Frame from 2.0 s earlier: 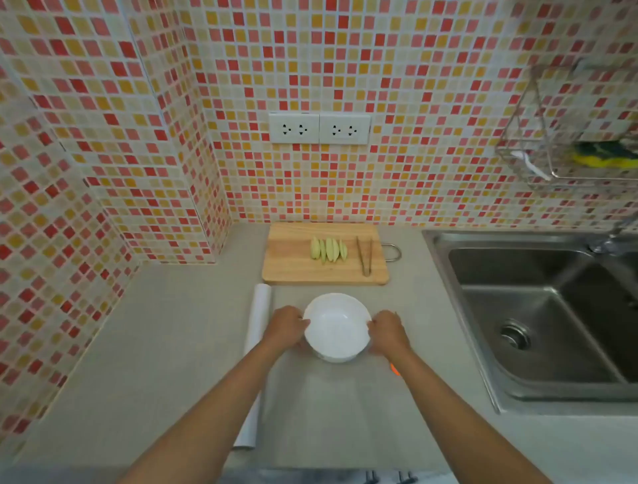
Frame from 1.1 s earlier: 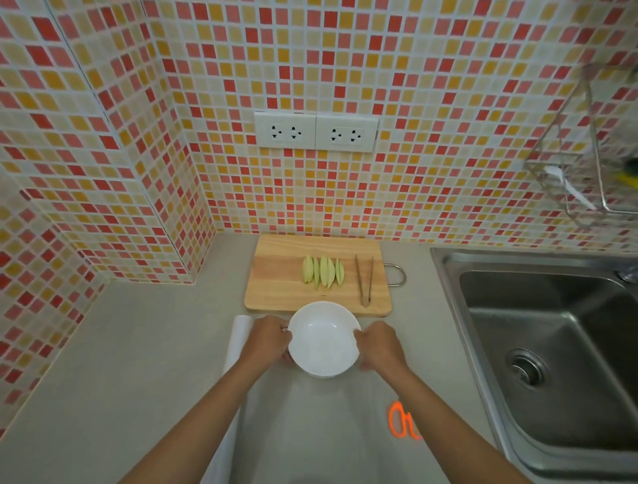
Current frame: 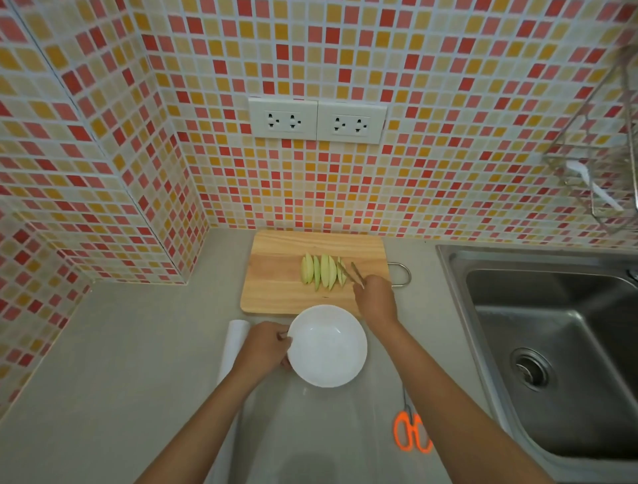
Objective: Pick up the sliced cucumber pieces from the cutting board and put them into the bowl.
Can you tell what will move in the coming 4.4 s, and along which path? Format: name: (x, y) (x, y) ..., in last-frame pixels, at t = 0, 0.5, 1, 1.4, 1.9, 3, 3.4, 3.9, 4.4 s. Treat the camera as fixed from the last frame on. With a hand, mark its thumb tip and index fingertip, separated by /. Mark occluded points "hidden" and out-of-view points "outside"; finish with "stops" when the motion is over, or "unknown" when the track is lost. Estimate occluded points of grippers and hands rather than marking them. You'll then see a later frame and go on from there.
metal tongs: (354, 275) (352, 279) (347, 336) (344, 323) (340, 281) (343, 291) (334, 278) (341, 342) (333, 283)
pair of cucumber slices: (341, 272) (345, 270) (330, 317) (324, 349) stops
cucumber slice: (332, 271) (332, 271) (332, 271) (332, 271) (334, 272) (333, 358) stops
cucumber slice: (325, 270) (325, 270) (325, 270) (325, 270) (325, 270) (325, 270) (327, 267) (329, 319) (331, 343)
right hand: (360, 286)/(362, 297) (367, 293)/(359, 298) (356, 345)/(364, 364) (353, 333)/(362, 355) (355, 290)/(349, 297) (354, 297)/(362, 317) (348, 291)/(342, 297) (360, 354)/(369, 379) (343, 293)/(345, 309)

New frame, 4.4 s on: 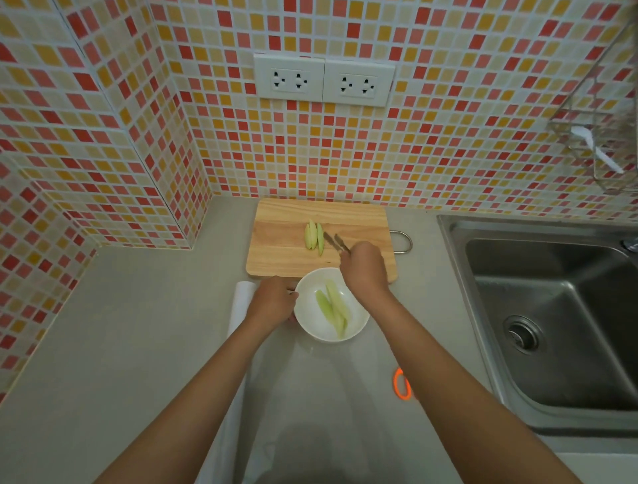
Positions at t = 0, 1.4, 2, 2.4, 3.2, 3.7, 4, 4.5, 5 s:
metal tongs: (338, 244) (337, 245) (317, 238) (330, 238) (347, 264) (317, 239) (338, 249) (358, 322) (379, 244)
cucumber slice: (313, 234) (313, 234) (312, 233) (324, 234) (340, 312) hidden hidden hidden hidden
cucumber slice: (308, 237) (308, 237) (308, 237) (308, 237) (308, 237) (310, 232) (330, 243) (341, 310) hidden
left hand: (292, 293)/(305, 292) (292, 292)/(296, 303) (290, 292)/(302, 294) stops
right hand: (347, 254)/(350, 267) (345, 255)/(347, 269) (330, 252)/(323, 255) (344, 251)/(341, 258) (354, 276)/(363, 293) (329, 250)/(326, 256) (347, 258)/(353, 272) (365, 331)/(368, 347) (382, 252)/(386, 262)

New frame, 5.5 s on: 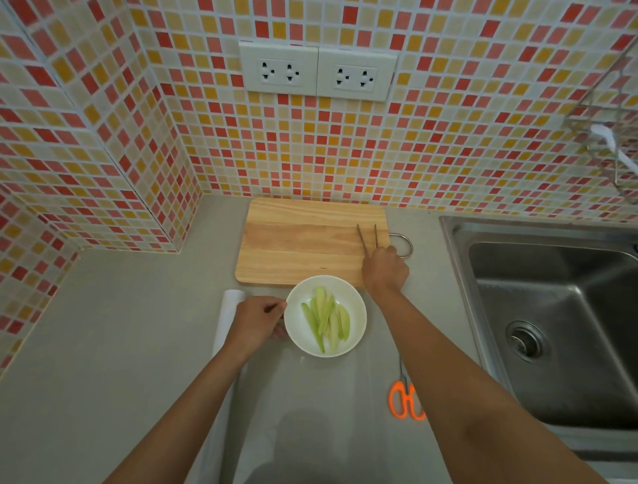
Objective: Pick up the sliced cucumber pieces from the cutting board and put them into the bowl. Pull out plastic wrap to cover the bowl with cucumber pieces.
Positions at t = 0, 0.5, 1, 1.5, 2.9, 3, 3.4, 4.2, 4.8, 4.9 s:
white bowl: (325, 316) (325, 317) (320, 358) (316, 377) (315, 404) stops
metal tongs: (370, 242) (370, 256) stops
roll of plastic wrap: (221, 381) (221, 381) (221, 381) (221, 381) (283, 385) (284, 387) (279, 388) (267, 370) (270, 359) (272, 359)
left hand: (281, 303)/(293, 307) (283, 307)/(295, 311) (275, 341)/(289, 347) (272, 355)/(283, 360) (279, 353)/(288, 353) (276, 356)/(287, 356) (268, 357)/(282, 361) (252, 338)/(268, 355) (253, 323)/(253, 360) (257, 317)/(271, 349)
right hand: (375, 258)/(378, 260) (370, 314)/(368, 338) (372, 359)/(361, 380) (369, 379)/(359, 400) (311, 318)/(309, 343) (314, 318)/(309, 343) (307, 330)/(305, 356) (278, 354)/(280, 385) (301, 369)/(298, 399) (304, 367)/(298, 399)

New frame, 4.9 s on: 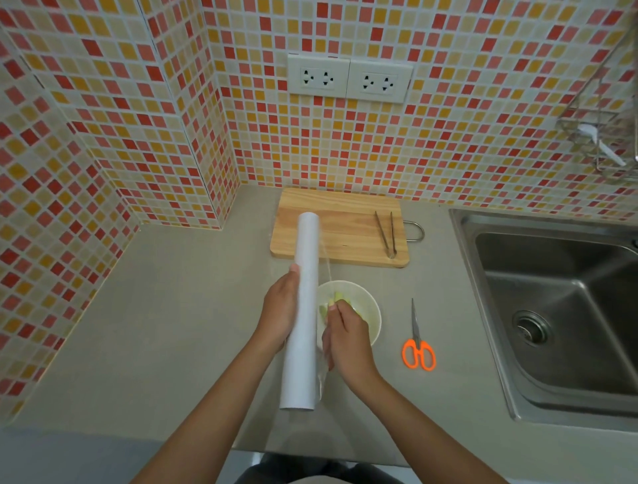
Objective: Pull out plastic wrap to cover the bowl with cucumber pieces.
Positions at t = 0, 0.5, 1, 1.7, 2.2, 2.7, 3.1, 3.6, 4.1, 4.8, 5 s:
roll of plastic wrap: (304, 309) (304, 299) (304, 301) (312, 317) (314, 318) (319, 308) (330, 312) (329, 316) (322, 312) (316, 310) (308, 313)
left hand: (298, 263)/(308, 291) (298, 262)/(307, 264) (315, 274)/(319, 264) (328, 293)/(332, 270) (327, 293)/(329, 273) (328, 283)/(332, 278) (332, 283)/(338, 281) (348, 283)/(340, 297) (354, 294)/(329, 289) (328, 289)/(323, 288) (331, 279)/(316, 283)
right hand: (334, 307)/(330, 327) (341, 294)/(334, 321) (343, 286)/(339, 313) (346, 238)/(346, 260) (347, 236)/(341, 249) (346, 272)/(341, 292) (367, 276)/(358, 294) (371, 278)/(366, 296) (377, 277)/(370, 295) (394, 286)/(389, 302) (389, 285)/(383, 301)

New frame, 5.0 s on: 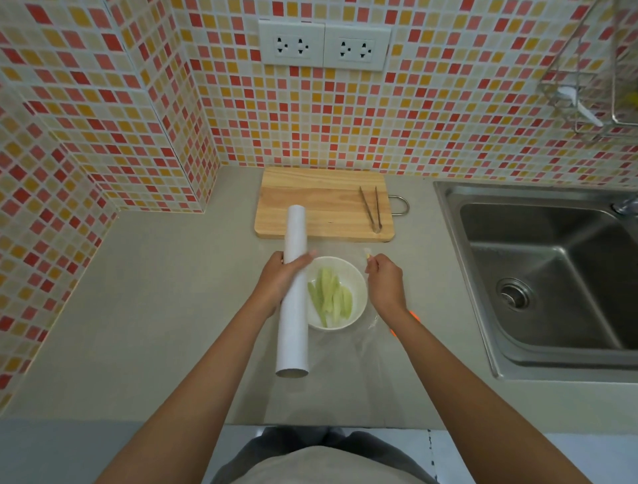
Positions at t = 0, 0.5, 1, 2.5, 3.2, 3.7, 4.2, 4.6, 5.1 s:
roll of plastic wrap: (294, 289) (280, 286) (275, 292) (268, 295) stops
left hand: (315, 255)/(301, 260) (294, 255)/(290, 267) (285, 265)/(283, 261) (277, 265)/(279, 272) (293, 271)/(280, 267) (294, 272)/(280, 267) (293, 272)/(279, 265) stops
right hand: (374, 258)/(369, 274) (374, 259)/(370, 274) (376, 261)/(372, 276) (380, 268)/(376, 284) (369, 275)/(376, 283) (375, 269)/(376, 287) (378, 268)/(377, 282) (382, 267)/(377, 280) (373, 255)/(368, 246)

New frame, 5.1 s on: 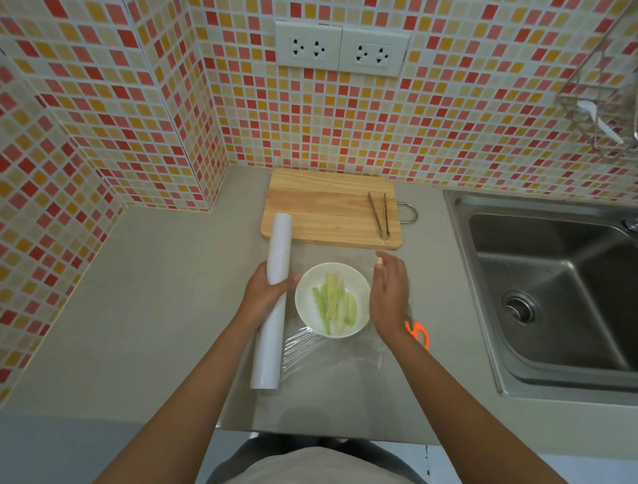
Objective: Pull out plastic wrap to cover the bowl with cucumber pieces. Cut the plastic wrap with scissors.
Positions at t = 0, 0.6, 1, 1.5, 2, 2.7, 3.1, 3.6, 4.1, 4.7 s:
roll of plastic wrap: (274, 298) (273, 296) (270, 297) (269, 297) (267, 294) (267, 294) (266, 294) (261, 297) stops
orange-handled scissors: (414, 323) (414, 323) (414, 323) (414, 323) (411, 324) (410, 339) (373, 310) (348, 295) (344, 290) (349, 284)
left hand: (299, 275)/(283, 266) (295, 276)/(284, 267) (284, 268)/(282, 269) (285, 268)/(284, 265) (285, 264)/(281, 270) (268, 258)/(273, 278) (268, 258)/(274, 278) (278, 265)/(272, 279) (271, 266)/(273, 275) (268, 263)/(273, 269)
right hand: (381, 264)/(376, 255) (365, 275)/(353, 267) (364, 282)/(353, 272) (393, 275)/(388, 278) (407, 321)/(419, 323) (407, 342)/(415, 348) (383, 299)/(375, 303) (366, 288)/(364, 300) (361, 288)/(362, 299) (370, 281)/(369, 294)

